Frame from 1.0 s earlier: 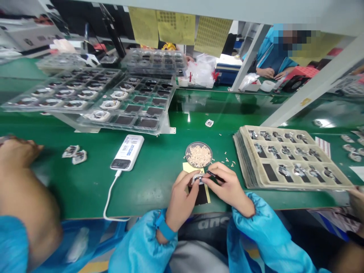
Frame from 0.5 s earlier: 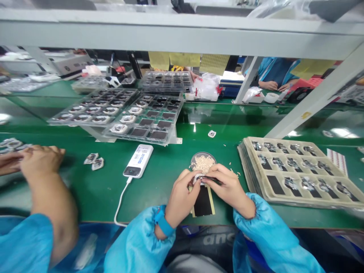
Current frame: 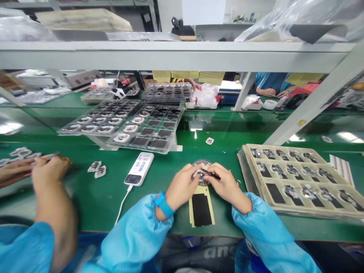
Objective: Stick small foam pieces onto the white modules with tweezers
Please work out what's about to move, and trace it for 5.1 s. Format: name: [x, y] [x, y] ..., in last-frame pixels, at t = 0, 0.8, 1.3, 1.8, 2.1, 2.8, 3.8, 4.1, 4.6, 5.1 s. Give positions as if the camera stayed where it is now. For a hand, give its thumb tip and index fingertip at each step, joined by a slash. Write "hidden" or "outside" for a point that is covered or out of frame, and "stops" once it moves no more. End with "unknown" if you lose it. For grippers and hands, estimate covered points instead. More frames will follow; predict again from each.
black tweezers: [212, 174] [227, 174] [220, 182] [216, 190] [218, 191] [221, 193] [221, 197] [221, 195] [220, 195] [223, 197]
white module: [200, 175] [185, 140] [185, 140] [185, 140] [185, 140] [185, 140] [185, 140] [185, 140] hidden hidden
white module: [209, 141] [210, 145] [195, 194] [196, 196] [196, 195] [194, 195] stops
left hand: [199, 173]/[204, 168] [213, 149]/[208, 145] [198, 191]/[200, 188] [199, 195]/[203, 189] [199, 195]/[203, 188] [198, 192]/[205, 187] stops
right hand: [207, 175]/[206, 175] [220, 176]/[218, 179] [212, 186]/[212, 184] [214, 192]/[213, 190] [212, 194]/[210, 192] [212, 197]/[211, 194] [211, 200]/[208, 197] [213, 199]/[211, 198] [211, 201]/[208, 196] [218, 201]/[217, 201]

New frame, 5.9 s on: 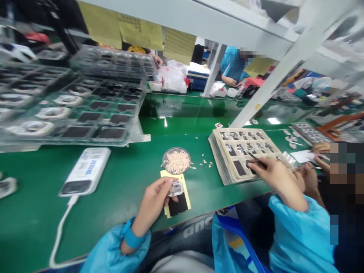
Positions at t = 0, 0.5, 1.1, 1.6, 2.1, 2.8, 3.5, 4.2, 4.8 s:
black tweezers: [257, 161] [256, 165] [237, 172] [193, 181] [197, 180] [196, 182] [190, 183] [190, 184] [185, 180]
small circuit board: [251, 165] [250, 165] [221, 178] [181, 191] [181, 190] [181, 190] [182, 191] [179, 194] [174, 182]
left hand: [175, 180]/[177, 182] [173, 188]/[176, 182] [178, 185]/[180, 182] [185, 200]/[182, 179] [184, 196]/[182, 179] [185, 197]/[183, 180] [182, 193]/[184, 182] [178, 195]/[181, 187] [172, 183]/[178, 174]
right hand: [250, 163]/[253, 163] [250, 167]/[254, 163] [225, 175]/[227, 170] [184, 188]/[190, 181] [187, 187]/[193, 179] [186, 191]/[189, 182] [180, 190]/[182, 189] [178, 191]/[179, 185] [181, 182]/[175, 179]

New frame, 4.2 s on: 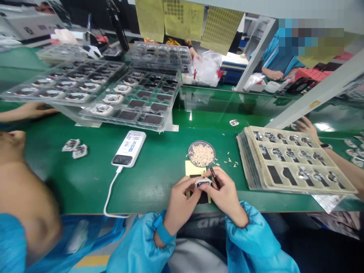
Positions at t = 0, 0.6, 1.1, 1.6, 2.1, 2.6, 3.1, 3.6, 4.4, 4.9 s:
black tweezers: [215, 178] [210, 173] [220, 154] [236, 165] [223, 164] [221, 164] [222, 176] [222, 178] [222, 183] [223, 179]
white module: [203, 183] [199, 172] [191, 142] [185, 121] stops
white module: [234, 122] [234, 122] [234, 122] [234, 122] [206, 170] [198, 175] stops
small circuit board: [203, 184] [200, 172] hidden hidden hidden hidden hidden hidden hidden hidden
left hand: [201, 185]/[205, 178] [198, 173]/[204, 166] [207, 124]/[205, 115] [233, 125]/[229, 119] [206, 168]/[200, 163] [199, 174]/[197, 171] [199, 173]/[196, 171] stops
right hand: [203, 182]/[203, 177] [207, 173]/[201, 170] [217, 154]/[215, 155] [229, 164]/[226, 165] [212, 169]/[213, 166] [212, 167]/[214, 165] [210, 179]/[211, 175] [209, 179]/[210, 175] [208, 183]/[208, 179] [212, 181]/[213, 180]

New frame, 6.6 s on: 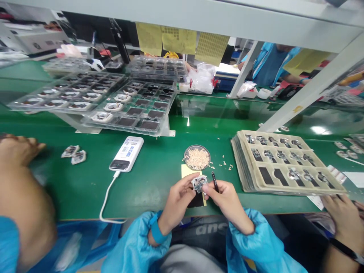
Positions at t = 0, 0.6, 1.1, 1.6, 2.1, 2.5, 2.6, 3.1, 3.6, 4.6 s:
black tweezers: [215, 183] [218, 180] [217, 180] [214, 179] [216, 178] [214, 178] [218, 176] [208, 175] [210, 161] [222, 168]
white module: [199, 183] [203, 180] [202, 180] [201, 182] [203, 183] [201, 182] [199, 183] [196, 174] [189, 127] [181, 124]
small circuit board: [200, 185] [204, 183] [202, 182] [201, 184] [202, 185] [201, 183] [201, 184] [197, 173] hidden hidden
left hand: [197, 189]/[200, 175] [204, 187]/[202, 174] [203, 186]/[202, 173] [205, 189]/[203, 175] [203, 186]/[204, 176] [202, 185]/[204, 176] [198, 185]/[202, 175] [195, 176]/[201, 167] [198, 135]/[192, 127] [112, 120]/[97, 110]
right hand: [203, 186]/[205, 196] [208, 181]/[208, 192] [207, 180]/[206, 190] [205, 183]/[208, 178] [203, 183]/[207, 185] [201, 182]/[203, 182] [206, 178]/[205, 176] [204, 177]/[201, 173] [205, 162]/[204, 161] [220, 170]/[218, 171]

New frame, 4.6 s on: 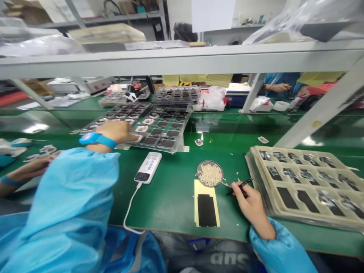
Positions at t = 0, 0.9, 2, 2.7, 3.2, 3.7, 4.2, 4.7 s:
black tweezers: [239, 187] [227, 188] [230, 200] [231, 198] [226, 195] [321, 176] [289, 171] [229, 200]
white module: [135, 137] [172, 168] [205, 197] [205, 197] [206, 197] [206, 195] [206, 202] [208, 195]
small circuit board: [274, 172] [274, 172] [274, 172] [274, 172] [274, 172] [274, 172] [276, 169] [210, 198]
left hand: [145, 140]/[136, 133] [176, 164]/[176, 161] [208, 193]/[206, 191] [207, 193]/[207, 190] [208, 192]/[210, 191] [211, 198]/[208, 187] [209, 194]/[207, 198] [208, 201]/[210, 187]
right hand: [236, 189]/[235, 190] [221, 190]/[221, 189] [220, 200]/[217, 196] [220, 201]/[217, 196] [221, 197]/[221, 197] [299, 175]/[292, 172] [273, 171]/[276, 165] [215, 200]/[217, 203]

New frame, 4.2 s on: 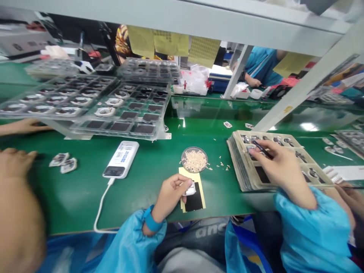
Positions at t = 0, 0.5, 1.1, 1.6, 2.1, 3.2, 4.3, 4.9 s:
black tweezers: [263, 150] [212, 183] [208, 175] [208, 174] [208, 181] [207, 211] [208, 181] [207, 176]
white module: [189, 188] [191, 182] [191, 180] [191, 179] [195, 187] [196, 196] [196, 188] [193, 176]
small circuit board: [252, 149] [193, 184] [191, 180] [191, 180] [194, 188] [195, 197] [196, 189] [194, 175]
left hand: [192, 180]/[190, 184] [191, 187]/[193, 172] [194, 185]/[191, 171] [192, 184]/[192, 172] [196, 193]/[196, 179] [198, 203]/[199, 186] [194, 190]/[198, 182] [194, 176]/[199, 169]
right hand: [250, 152]/[252, 145] [198, 185]/[200, 188] [198, 179]/[198, 185] [197, 178]/[199, 185] [198, 189]/[199, 181] [206, 206]/[198, 197] [199, 188]/[199, 181] [202, 177]/[198, 174]

